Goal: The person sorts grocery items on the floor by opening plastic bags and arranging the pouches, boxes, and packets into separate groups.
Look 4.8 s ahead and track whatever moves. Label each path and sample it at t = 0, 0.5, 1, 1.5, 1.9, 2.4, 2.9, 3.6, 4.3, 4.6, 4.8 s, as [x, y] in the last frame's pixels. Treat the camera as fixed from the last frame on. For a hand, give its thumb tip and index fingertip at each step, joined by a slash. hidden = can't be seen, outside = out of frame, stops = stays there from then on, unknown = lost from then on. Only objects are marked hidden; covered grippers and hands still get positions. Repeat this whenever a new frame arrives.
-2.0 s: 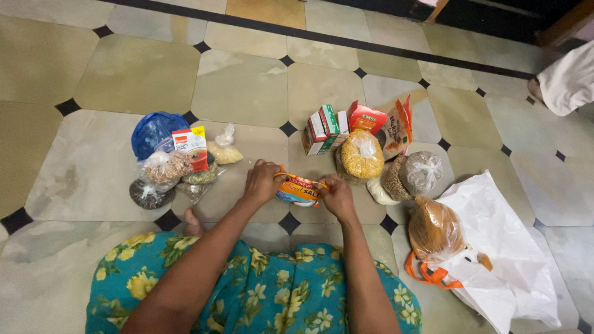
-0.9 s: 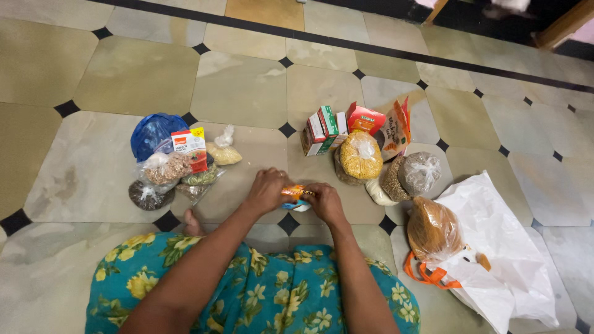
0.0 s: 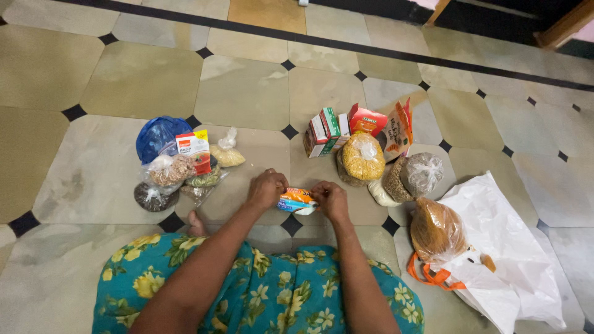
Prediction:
orange and blue salt packet: [296, 200] [296, 200] [296, 198] [300, 196] [293, 197] [288, 200] [291, 195] [292, 199] [295, 203] [287, 193] [294, 184]
left hand: [285, 190]/[286, 187] [281, 189]/[271, 188] [279, 188]/[276, 178] [286, 216]/[296, 182] [278, 212]/[279, 193] [276, 204]/[279, 190] [278, 204]/[280, 188] [293, 199]/[279, 197] [302, 202]/[292, 208] [292, 191]/[286, 197] [296, 180]/[293, 189]
right hand: [312, 195]/[314, 193] [320, 193]/[320, 197] [321, 192]/[321, 192] [305, 211]/[314, 193] [301, 208]/[306, 185] [287, 215]/[298, 175] [288, 211]/[305, 179] [294, 212]/[312, 181] [316, 197]/[330, 176] outside outside

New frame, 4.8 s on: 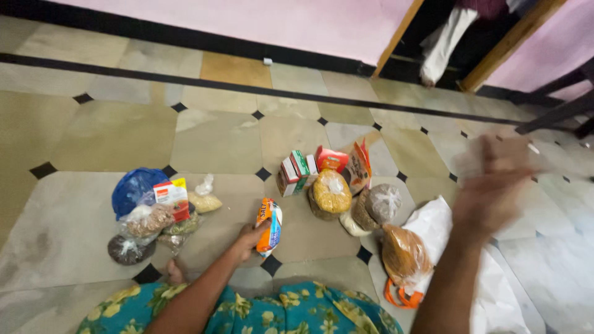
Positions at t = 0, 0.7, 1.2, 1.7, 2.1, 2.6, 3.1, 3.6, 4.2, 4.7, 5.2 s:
left hand: [270, 222]/[268, 232] [277, 233]/[267, 223] [278, 236]/[266, 221] [275, 234]/[262, 227] [265, 234]/[258, 233] [260, 229]/[260, 219] [264, 237]/[259, 222] [263, 246]/[261, 220] [265, 242]/[261, 220] [263, 230]/[252, 221] [262, 232]/[255, 233]
right hand: [517, 188]/[525, 153] [273, 221]/[280, 219] [294, 215]/[280, 223] [285, 216]/[283, 215] [274, 229]/[281, 220] [274, 230]/[277, 223] [273, 230]/[276, 224] [266, 238]/[276, 223] [270, 231]/[277, 223] [276, 224]/[283, 220] [274, 226]/[277, 225]

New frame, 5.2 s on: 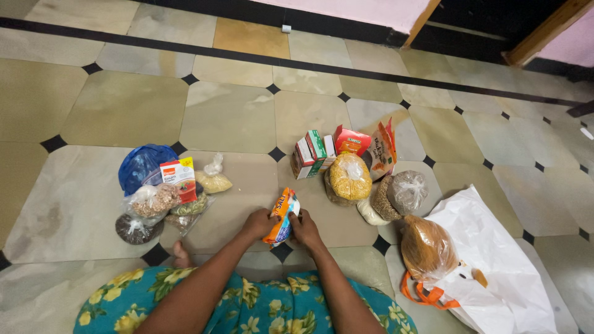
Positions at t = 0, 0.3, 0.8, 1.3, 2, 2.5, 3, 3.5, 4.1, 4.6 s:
orange and blue salt packet: [281, 217] [282, 217] [283, 222] [290, 223] [297, 219] [288, 218] [289, 223] [291, 225] [275, 208] [277, 208]
left hand: [278, 218]/[271, 217] [278, 218]/[270, 219] [281, 224]/[277, 229] [293, 233]/[279, 222] [301, 240]/[287, 206] [294, 235]/[287, 217] [288, 241]/[289, 216] [286, 245]/[286, 217] [282, 211]/[283, 210] [282, 211]/[281, 208]
right hand: [291, 214]/[294, 212] [292, 213]/[295, 211] [290, 213]/[293, 214] [284, 218]/[301, 202] [292, 213]/[307, 204] [300, 204]/[301, 199] [304, 207]/[302, 209] [307, 204]/[297, 213] [284, 222]/[286, 203] [282, 227]/[285, 202]

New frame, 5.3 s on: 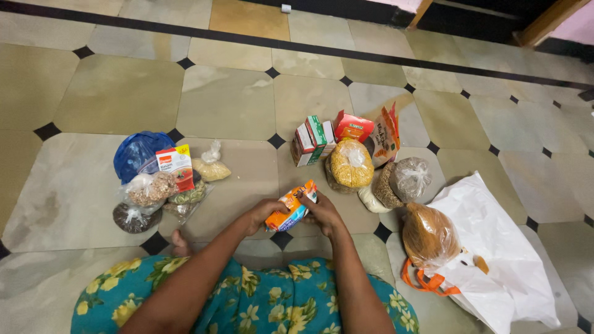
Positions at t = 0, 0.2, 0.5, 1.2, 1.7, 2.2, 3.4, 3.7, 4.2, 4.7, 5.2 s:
orange and blue salt packet: [291, 207] [292, 204] [287, 196] [288, 189] [260, 178] [262, 174] [229, 176] [229, 176] [229, 176] [234, 172] [255, 182]
clear bag of yellow lentils: [351, 163] [351, 163] [351, 163] [351, 163] [352, 162] [343, 171] [296, 196] [300, 196] [291, 192] stops
clear bag of brown nuts: [338, 184] [338, 184] [338, 184] [338, 184] [338, 184] [338, 184] [345, 166] [342, 171] [334, 189] [331, 195] [337, 175]
left hand: [287, 211]/[290, 213] [283, 206]/[288, 206] [272, 191]/[274, 188] [279, 208]/[290, 191] [261, 194]/[260, 177] [256, 191]/[261, 170] [264, 194]/[262, 172] [279, 203]/[288, 183] [281, 218]/[289, 199] [245, 183]/[229, 164] [267, 205]/[246, 178]
right hand: [301, 195]/[301, 191] [303, 193]/[304, 194] [308, 192]/[305, 192] [311, 194]/[311, 187] [346, 177]/[370, 159] [337, 170]/[355, 161] [329, 189]/[349, 170] [329, 191]/[340, 179] [333, 190]/[344, 182] [334, 196]/[347, 187] [277, 205]/[284, 176]

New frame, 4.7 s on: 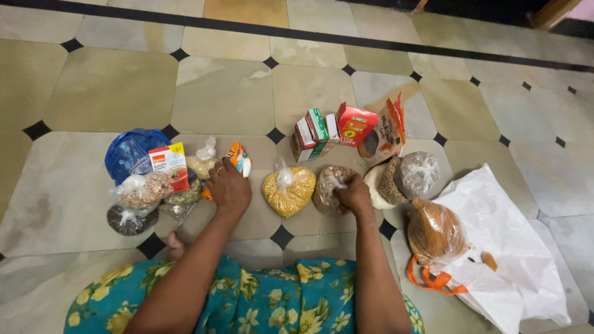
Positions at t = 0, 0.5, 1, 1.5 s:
orange and blue salt packet: [231, 167] [255, 177] [245, 183] [245, 183]
clear bag of yellow lentils: [288, 189] [289, 187] [294, 189] [296, 199]
clear bag of brown nuts: [334, 188] [341, 167] stops
left hand: [243, 178]/[226, 159] [266, 201]/[245, 173] [63, 123]/[102, 117] unknown
right hand: [337, 189]/[350, 180] [277, 201]/[283, 171] [309, 193]/[315, 176] [356, 209]/[358, 199]

